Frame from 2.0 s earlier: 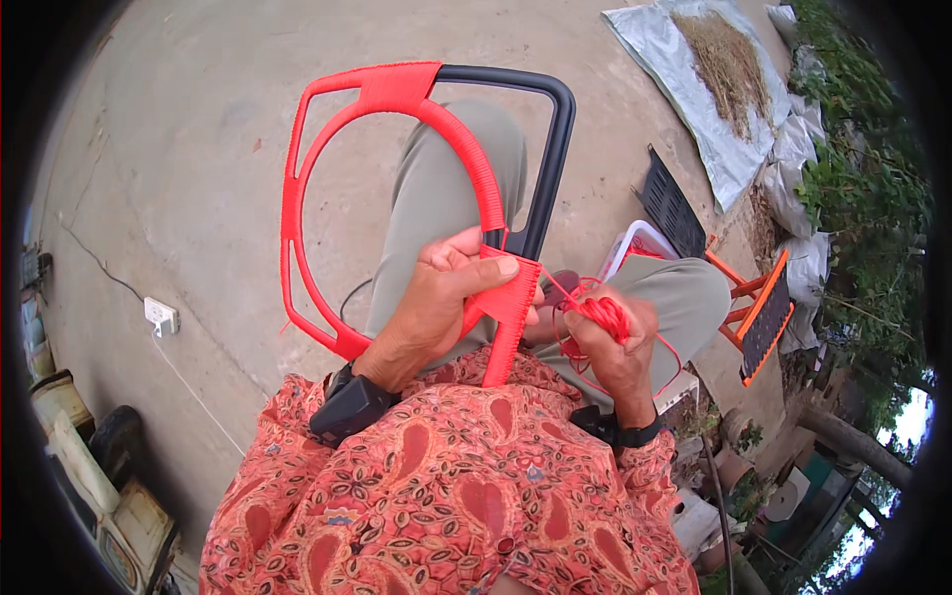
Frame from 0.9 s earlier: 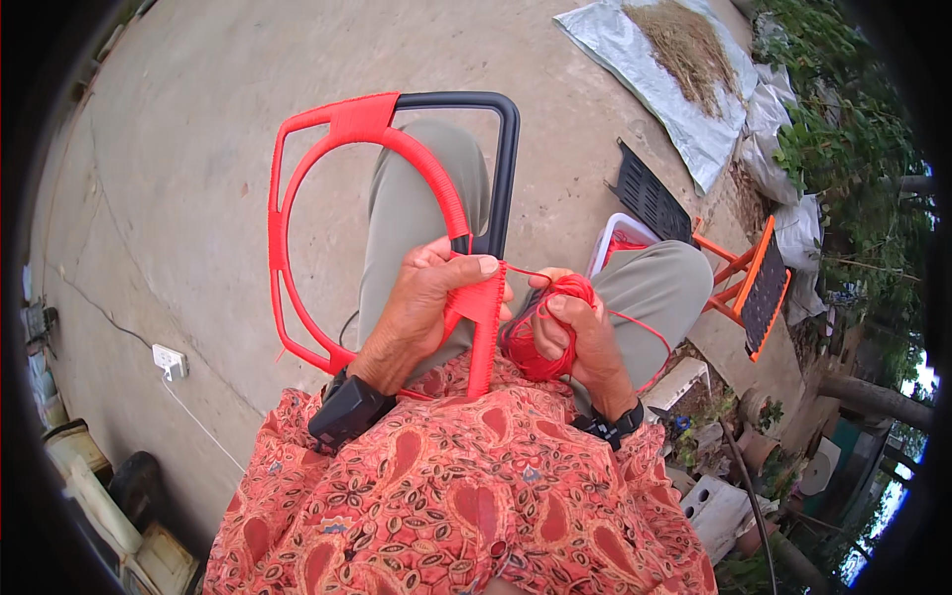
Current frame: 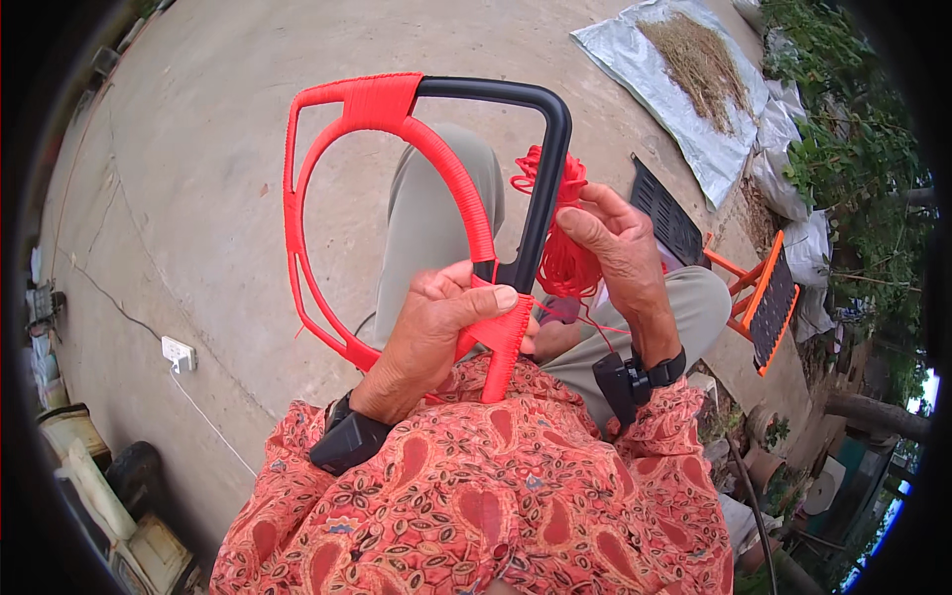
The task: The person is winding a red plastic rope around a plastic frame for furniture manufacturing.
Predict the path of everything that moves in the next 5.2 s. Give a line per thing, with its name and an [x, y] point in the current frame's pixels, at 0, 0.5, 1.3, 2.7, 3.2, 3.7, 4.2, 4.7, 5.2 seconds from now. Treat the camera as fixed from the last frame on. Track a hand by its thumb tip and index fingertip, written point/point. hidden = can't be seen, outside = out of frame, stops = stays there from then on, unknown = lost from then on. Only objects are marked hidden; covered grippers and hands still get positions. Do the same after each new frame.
red and black plastic frame: [458, 180] [436, 182] [438, 183] [413, 184] [447, 186] [443, 182] [452, 184] [459, 189] [473, 192]
bundle of red plastic rope: [567, 231] [418, 237] [428, 236] [789, 344] [590, 328] [580, 330] [586, 330] [578, 346] [567, 352]
left hand: [505, 288]/[510, 280] [486, 274]/[498, 267] [487, 262]/[496, 261] [468, 253]/[480, 256] [490, 260]/[499, 258] [472, 254]/[492, 259] [461, 256]/[490, 255] [503, 274]/[516, 277] [500, 259]/[514, 281]
right hand: [574, 213]/[567, 191] [459, 249]/[445, 239] [564, 209]/[565, 212] [790, 324]/[797, 315] [569, 307]/[564, 277] [581, 307]/[585, 328] [592, 309]/[594, 330] [587, 321]/[590, 343] [574, 328]/[576, 341]

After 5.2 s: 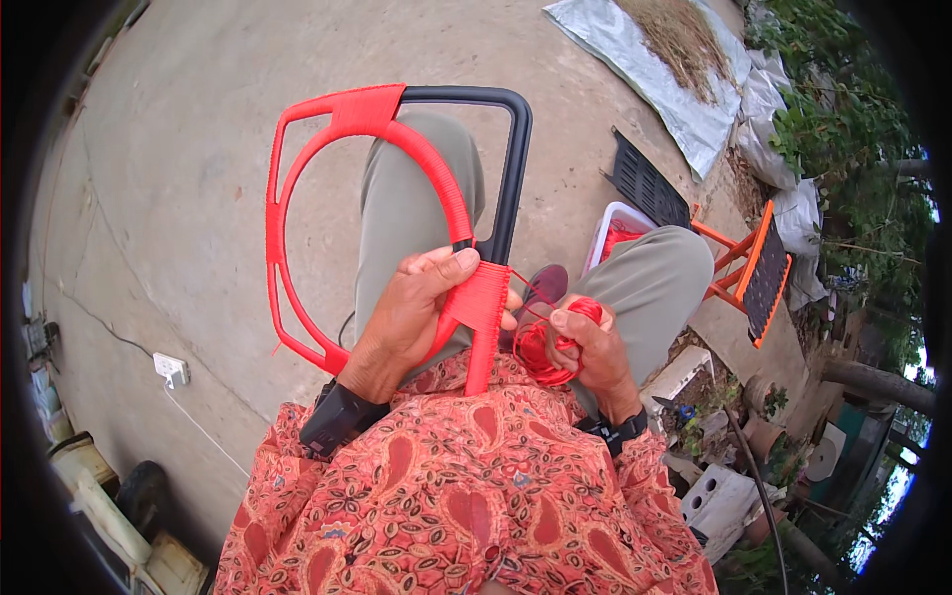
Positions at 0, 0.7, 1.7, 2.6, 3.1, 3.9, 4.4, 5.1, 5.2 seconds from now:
red and black plastic frame: [442, 178] [426, 174] [377, 182] [406, 175] [379, 146] [418, 172] stops
bundle of red plastic rope: [553, 339] [596, 344] [369, 233] [409, 226] [374, 230] [593, 196] [737, 335] [572, 324] [569, 330]
left hand: [475, 248]/[492, 270] [470, 248]/[482, 256] [435, 258]/[452, 250] [453, 245]/[467, 241] [449, 242]/[454, 215] [458, 237]/[471, 235] [457, 246]/[473, 247] [439, 245]/[462, 252] [429, 234]/[460, 237]
right hand: [559, 314]/[562, 328] [594, 362]/[595, 318] [412, 224]/[397, 206] [583, 157]/[587, 162] [383, 240]/[379, 209] [599, 147]/[621, 128] [743, 285]/[744, 289] [534, 271]/[544, 303] [540, 276]/[549, 308]

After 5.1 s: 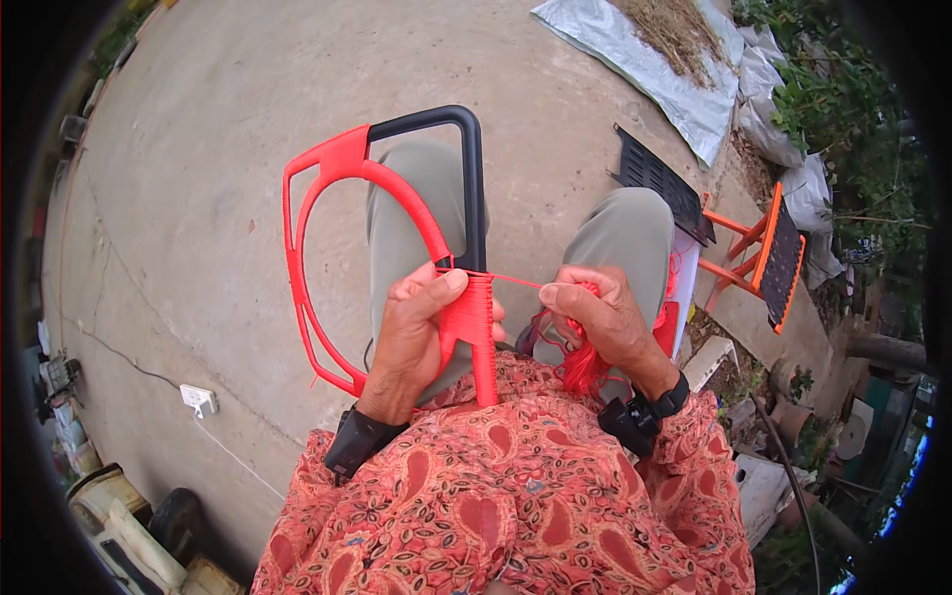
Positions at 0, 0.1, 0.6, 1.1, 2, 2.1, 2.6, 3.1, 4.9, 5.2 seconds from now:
red and black plastic frame: [414, 205] [417, 199] [425, 199] [433, 201] [443, 200] [439, 200] [423, 204] [422, 198] [429, 195] [432, 198]
bundle of red plastic rope: [586, 335] [583, 341] [576, 340] [573, 339] [599, 338] [592, 332] [595, 315] [581, 296] [546, 298] [551, 294]
left hand: [451, 269]/[474, 273] [440, 259]/[471, 258] [444, 267]/[476, 271] [447, 268]/[483, 276] [498, 282]/[500, 277] [493, 282]/[497, 277] [453, 265]/[473, 273] [440, 264]/[464, 281] [465, 290]/[472, 262] [471, 289]/[473, 261]
right hand: [546, 286]/[558, 317] [551, 291]/[563, 321] [554, 291]/[567, 319] [554, 283]/[569, 310] [582, 298]/[592, 328] [574, 302]/[587, 332] [564, 279]/[571, 309] [550, 261]/[559, 292] [503, 285]/[499, 283] [508, 280]/[500, 279]

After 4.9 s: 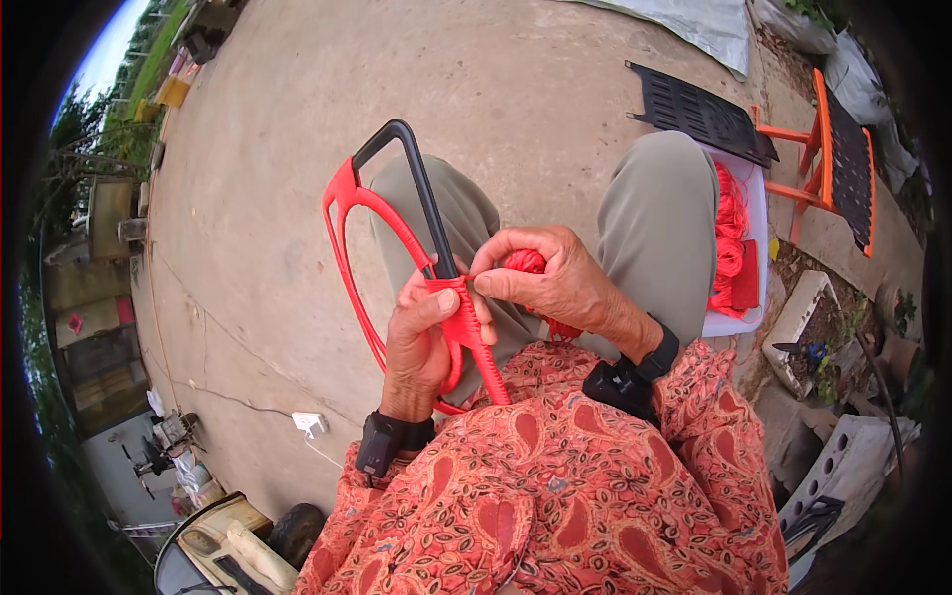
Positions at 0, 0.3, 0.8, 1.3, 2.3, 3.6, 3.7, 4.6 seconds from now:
bundle of red plastic rope: [537, 283] [539, 279] [527, 276] [509, 275] [513, 271] stops
left hand: [447, 296]/[461, 265] [453, 293]/[462, 264] [457, 277]/[469, 254] [441, 272]/[434, 264] [448, 267]/[439, 265] [408, 265]/[408, 271] [408, 266]/[409, 271] [425, 254]/[421, 249]
right hand: [485, 282]/[483, 280] [484, 277]/[482, 276] [477, 284]/[483, 270] [466, 286]/[479, 278] [471, 283]/[483, 274] stops

